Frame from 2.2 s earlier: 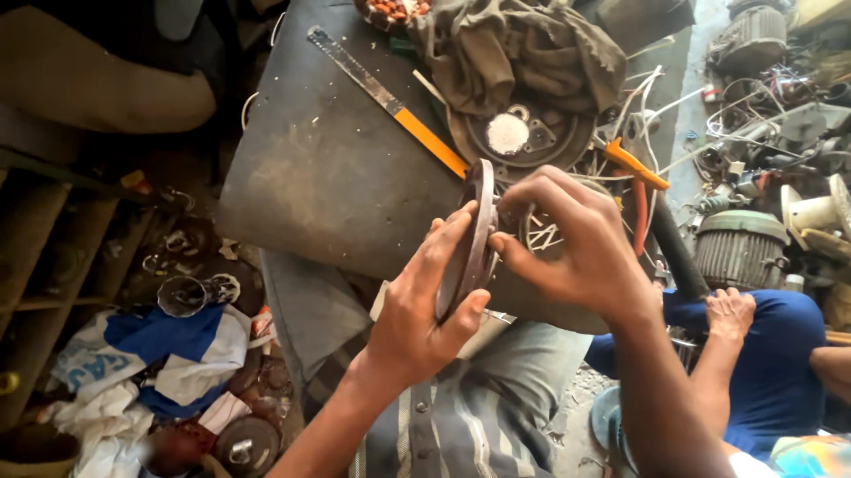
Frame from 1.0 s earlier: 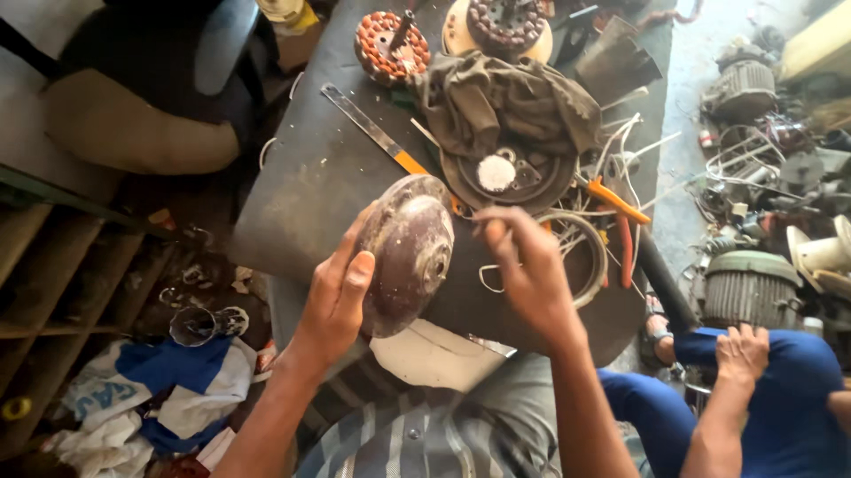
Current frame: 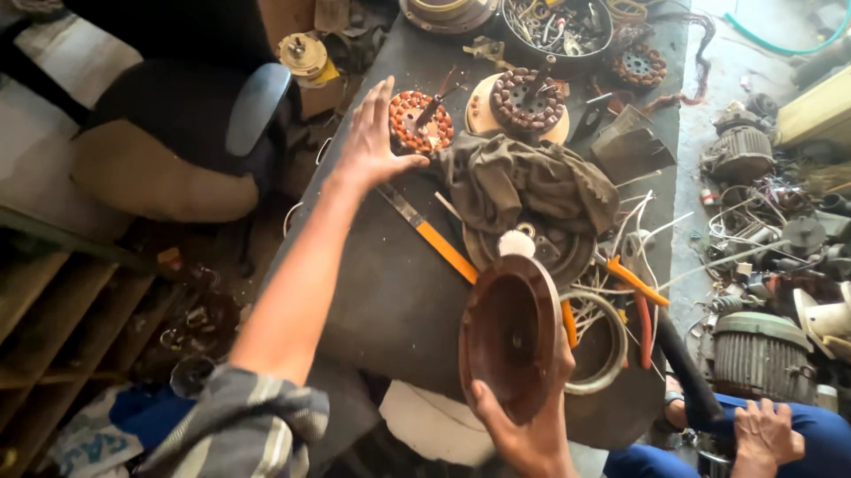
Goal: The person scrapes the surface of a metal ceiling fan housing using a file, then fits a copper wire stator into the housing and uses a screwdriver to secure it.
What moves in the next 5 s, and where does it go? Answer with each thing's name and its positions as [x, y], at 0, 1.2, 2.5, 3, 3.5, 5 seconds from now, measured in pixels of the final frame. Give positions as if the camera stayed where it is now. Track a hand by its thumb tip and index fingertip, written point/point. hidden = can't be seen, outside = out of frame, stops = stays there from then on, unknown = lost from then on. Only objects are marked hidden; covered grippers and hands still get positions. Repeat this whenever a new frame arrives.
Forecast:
brown metal ceiling fan housing: [512, 340] [510, 327] [509, 329] [527, 318] [519, 304] [435, 257]
orange copper-wound stator with shaft: [420, 123] [320, 221] [334, 257] [332, 252] [333, 250] [340, 252]
left hand: [424, 164]/[387, 78] [333, 260]/[334, 177] [397, 277]/[401, 277] [407, 282]/[402, 279] [402, 277]/[396, 278] [396, 278]/[395, 275]
right hand: [476, 387]/[546, 328] [482, 373]/[552, 306] [478, 368]/[548, 303] [494, 378]/[529, 322] [512, 368]/[517, 369] [443, 303]/[456, 242]

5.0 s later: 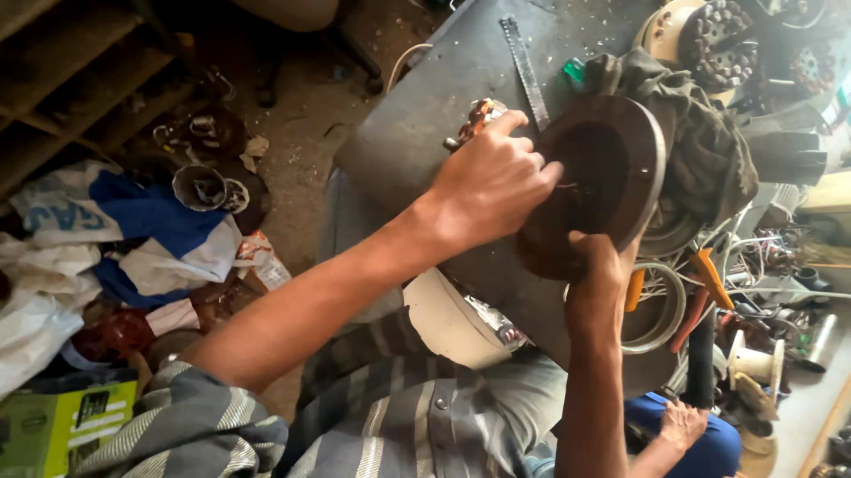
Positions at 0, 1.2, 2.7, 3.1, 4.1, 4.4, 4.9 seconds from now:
brown metal ceiling fan housing: [593, 186] [585, 185] [559, 169] [569, 158] [586, 180] [593, 177] [601, 194]
orange copper-wound stator with shaft: [481, 130] [470, 141] [470, 136] [505, 107] [515, 165] [531, 176] [520, 159]
left hand: [530, 187]/[528, 184] [522, 201]/[523, 193] [527, 188]/[521, 193] [527, 192]/[528, 175] [535, 132]/[530, 91] [537, 222]/[545, 113] [541, 189]/[542, 106]
right hand: [583, 237]/[617, 182] [575, 233]/[625, 181] [522, 213]/[600, 149] [526, 211]/[592, 195] [567, 218]/[598, 228] [572, 216]/[601, 226] [578, 242]/[600, 223]

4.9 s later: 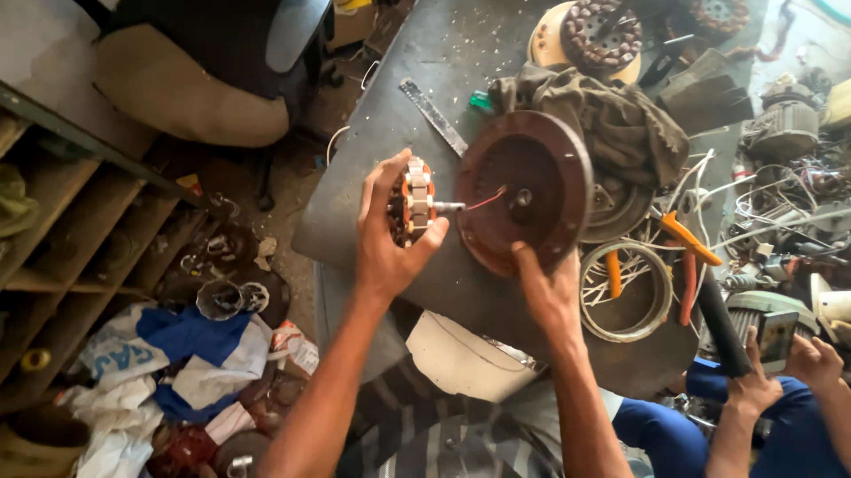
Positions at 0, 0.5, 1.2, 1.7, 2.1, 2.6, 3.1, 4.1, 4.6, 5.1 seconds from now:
brown metal ceiling fan housing: [523, 195] [538, 205] [539, 199] [535, 200] [536, 201] [532, 202] [531, 203] [462, 235] [439, 275] [425, 292]
orange copper-wound stator with shaft: [412, 203] [453, 205] [485, 237] [488, 225] [494, 205] [504, 182] [510, 178] [430, 256] [412, 287] [406, 298]
left hand: [443, 220]/[409, 155] [495, 233]/[469, 164] [513, 278]/[520, 220] [517, 267]/[521, 196] [521, 251]/[527, 166] [528, 226]/[541, 138] [543, 215]/[532, 131] [484, 279]/[422, 202] [443, 314]/[373, 230] [399, 298]/[367, 231]
right hand: [518, 246]/[536, 220] [525, 256]/[529, 246] [524, 252]/[518, 247] [521, 254]/[515, 252] [519, 254]/[517, 245] [514, 255]/[518, 238] [512, 256]/[519, 235] [463, 301]/[506, 246] [451, 332]/[482, 274] [442, 347]/[461, 279]

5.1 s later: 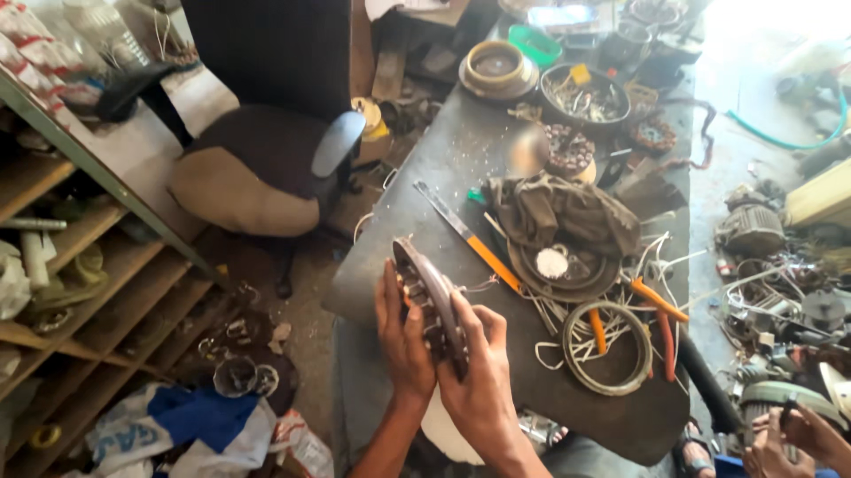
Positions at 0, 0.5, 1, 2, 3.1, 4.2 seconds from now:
brown metal ceiling fan housing: [432, 305] [418, 300] [407, 270] [433, 326] [446, 284] [444, 268]
left hand: [412, 305]/[388, 261] [410, 297]/[398, 261] [415, 287]/[417, 264] [458, 300]/[471, 284] [422, 279]/[392, 256] [431, 251]/[393, 215]
right hand: [448, 357]/[460, 292] [413, 337]/[411, 302] [386, 336]/[385, 298] [455, 293]/[462, 282] [453, 283]/[452, 274] [505, 301]/[509, 284]

